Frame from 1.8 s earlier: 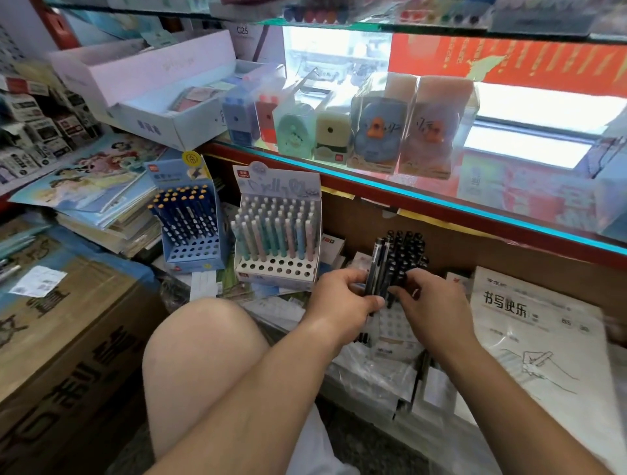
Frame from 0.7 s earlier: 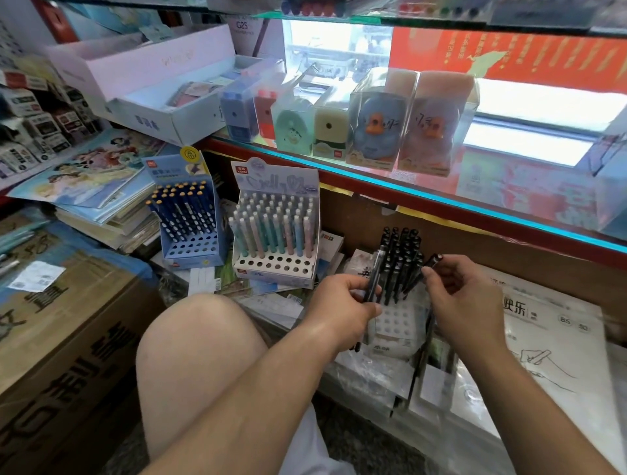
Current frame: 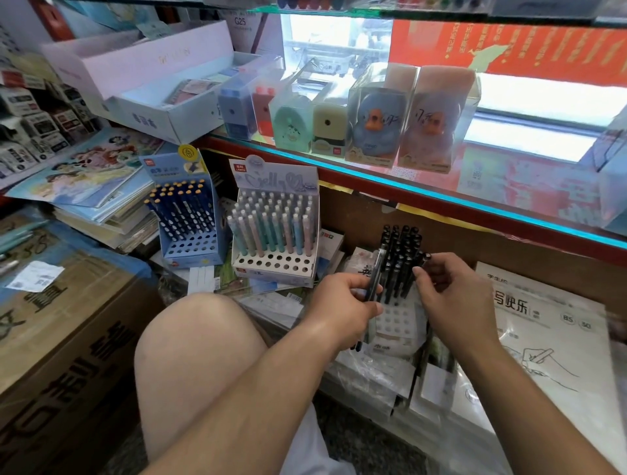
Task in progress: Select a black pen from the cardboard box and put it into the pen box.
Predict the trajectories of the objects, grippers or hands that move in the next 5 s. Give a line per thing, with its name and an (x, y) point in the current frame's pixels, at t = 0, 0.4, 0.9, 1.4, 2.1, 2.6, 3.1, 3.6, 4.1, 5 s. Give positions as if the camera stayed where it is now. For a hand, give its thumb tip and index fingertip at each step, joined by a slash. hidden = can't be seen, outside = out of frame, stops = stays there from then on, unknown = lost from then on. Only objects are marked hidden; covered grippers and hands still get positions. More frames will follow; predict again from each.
bunch of black pens: (372, 284) (376, 285) (389, 290) (382, 283) (387, 281) (415, 275) (397, 281) (389, 289) hidden hidden
black pen: hidden hidden (398, 279) (433, 268) (414, 283) hidden hidden hidden hidden hidden
left hand: (380, 305)/(384, 289) (385, 307)/(387, 289) (397, 312)/(407, 295) (387, 302)/(378, 288) (390, 300)/(383, 294) (389, 304)/(382, 292) (385, 321)/(371, 303) (382, 320)/(370, 306) (373, 317)/(364, 306) outside
right hand: (415, 269)/(418, 261) (406, 278)/(413, 268) (408, 270)/(406, 264) (443, 260)/(446, 255) (423, 274)/(430, 268) (425, 260)/(428, 257) (397, 280)/(400, 275) (387, 297)/(389, 270) (385, 285)/(391, 258) outside

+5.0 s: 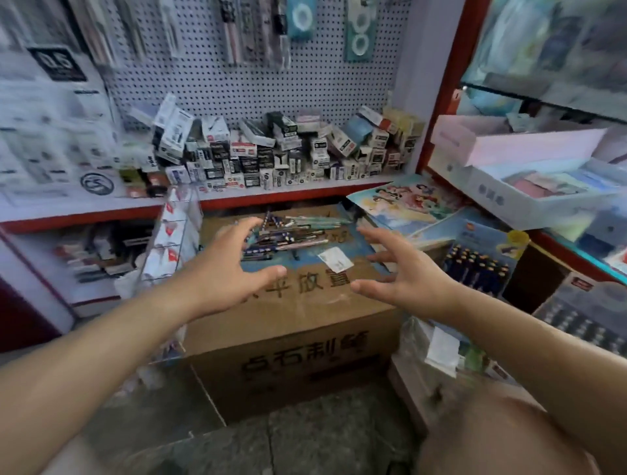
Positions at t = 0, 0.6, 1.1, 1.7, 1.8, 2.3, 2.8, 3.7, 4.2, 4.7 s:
bunch of clear-barrelled black pens: hidden hidden hidden hidden hidden hidden (214, 245) (205, 245) (224, 228) (250, 250)
blue pencil with white dots: hidden (183, 286) (185, 283) (206, 278) (220, 278) (245, 286) (253, 291) stops
left hand: (292, 267)/(267, 216) (193, 241)/(190, 226) (177, 240)/(180, 235) (180, 237)/(186, 234) (182, 237)/(187, 234) (189, 238)/(194, 235) (220, 243)/(217, 258) (210, 240)/(210, 240) (229, 233)/(229, 235) (258, 250)/(258, 245)
right hand: (351, 284)/(355, 226) (242, 282)/(245, 258) (195, 292)/(191, 276) (212, 301)/(210, 289) (221, 297)/(222, 290) (236, 288)/(247, 287) (209, 262)/(220, 258) (260, 263)/(263, 262) (250, 223)/(264, 236) (286, 218)/(288, 222)

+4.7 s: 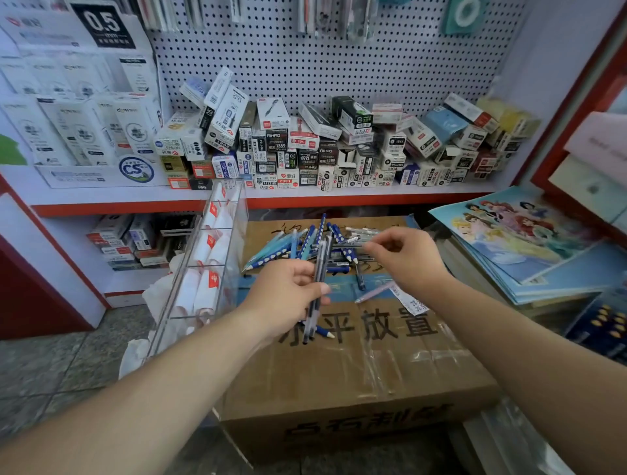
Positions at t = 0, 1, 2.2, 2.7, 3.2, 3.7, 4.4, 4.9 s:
bunch of clear-barrelled black pens: (316, 284) (308, 265) (304, 266) (301, 267) (318, 267) (329, 274) (319, 272) (320, 275)
left hand: (327, 285)/(328, 279) (312, 263)/(319, 257) (313, 272)/(308, 261) (309, 271)/(305, 256) (324, 274)/(330, 260) (335, 284)/(334, 266) (326, 278)/(324, 263) (327, 281)/(327, 267)
right hand: (365, 241)/(366, 248) (369, 245)/(372, 244) (344, 247)/(345, 241) (361, 234)/(364, 236) (339, 231)/(349, 242) (342, 225)/(345, 238) (384, 268)/(386, 263) (397, 270)/(395, 271)

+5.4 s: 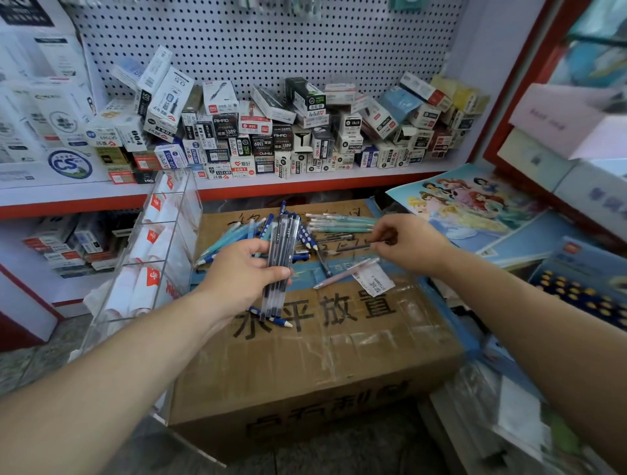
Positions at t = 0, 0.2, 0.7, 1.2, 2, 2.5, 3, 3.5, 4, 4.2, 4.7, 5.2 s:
bunch of clear-barrelled black pens: (279, 264) (290, 267) (517, 309) outside outside outside hidden outside outside outside outside outside
clear-barrelled black pen: (359, 246) (380, 252) outside hidden hidden outside hidden hidden hidden hidden hidden hidden
left hand: (287, 273)/(285, 256) (298, 276)/(295, 257) (525, 324)/(540, 306) unknown
right hand: (373, 243)/(372, 242) (393, 240)/(395, 241) outside unknown

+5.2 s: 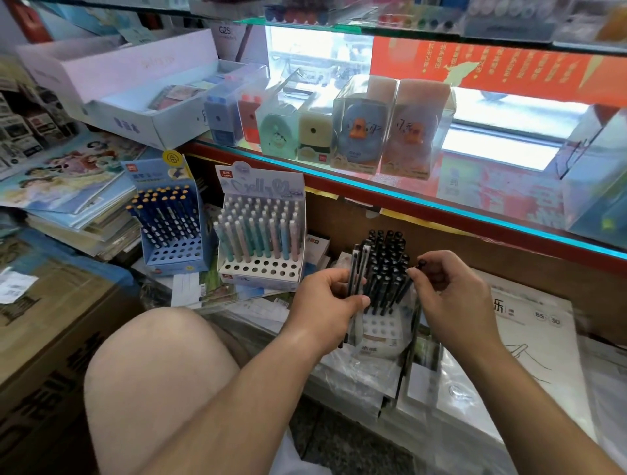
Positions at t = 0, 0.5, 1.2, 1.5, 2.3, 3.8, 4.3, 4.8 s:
bunch of clear-barrelled black pens: (356, 290) (356, 290) (363, 288) (345, 277) (359, 283) (377, 304) hidden hidden
left hand: (367, 296)/(371, 284) (367, 296)/(372, 284) (374, 304)/(382, 287) (357, 290)/(349, 274) (362, 291)/(363, 281) (376, 327)/(359, 308) (339, 291)/(328, 277) outside
right hand: (410, 271)/(415, 261) (402, 285)/(411, 269) (398, 258)/(397, 249) (402, 267)/(401, 257) (375, 288)/(372, 277) (380, 301)/(384, 286) (360, 286)/(359, 251) (61, 313)/(40, 197)

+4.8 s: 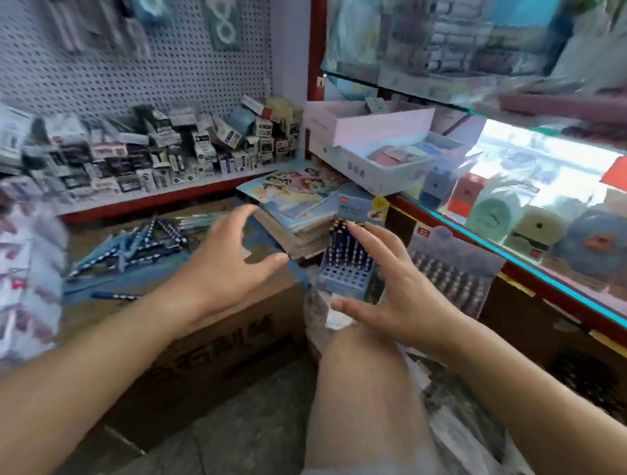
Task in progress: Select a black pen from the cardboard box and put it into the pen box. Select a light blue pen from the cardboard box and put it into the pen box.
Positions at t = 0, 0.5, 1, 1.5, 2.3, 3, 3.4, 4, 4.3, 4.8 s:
blue pencil with white dots: (118, 296) (118, 296) (118, 296) (118, 296) (118, 296) (141, 301) (148, 301) (151, 300) stops
pile of blue and pastel pens: (137, 245) (137, 245) (154, 230) (162, 235) (162, 251) (168, 257) (167, 260) stops
pink pen: (207, 257) (207, 257) (207, 257) (207, 257) (216, 270) (217, 275) (217, 275) (217, 275) (217, 275) (220, 288)
left hand: (290, 252)/(259, 203) (164, 264)/(125, 226) (155, 235)/(124, 213) (167, 246)/(155, 231) (153, 242)/(126, 233) (151, 257)/(133, 242) (141, 267)/(116, 263) (143, 264)/(123, 261) (147, 265)/(126, 258) (166, 268)/(142, 258)
right hand: (332, 305)/(348, 221) (192, 272)/(195, 221) (178, 234)/(183, 206) (176, 241)/(177, 222) (159, 242)/(158, 221) (181, 240)/(183, 227) (204, 248)/(211, 235) (203, 242)/(214, 227) (199, 237)/(208, 225) (199, 253)/(203, 236)

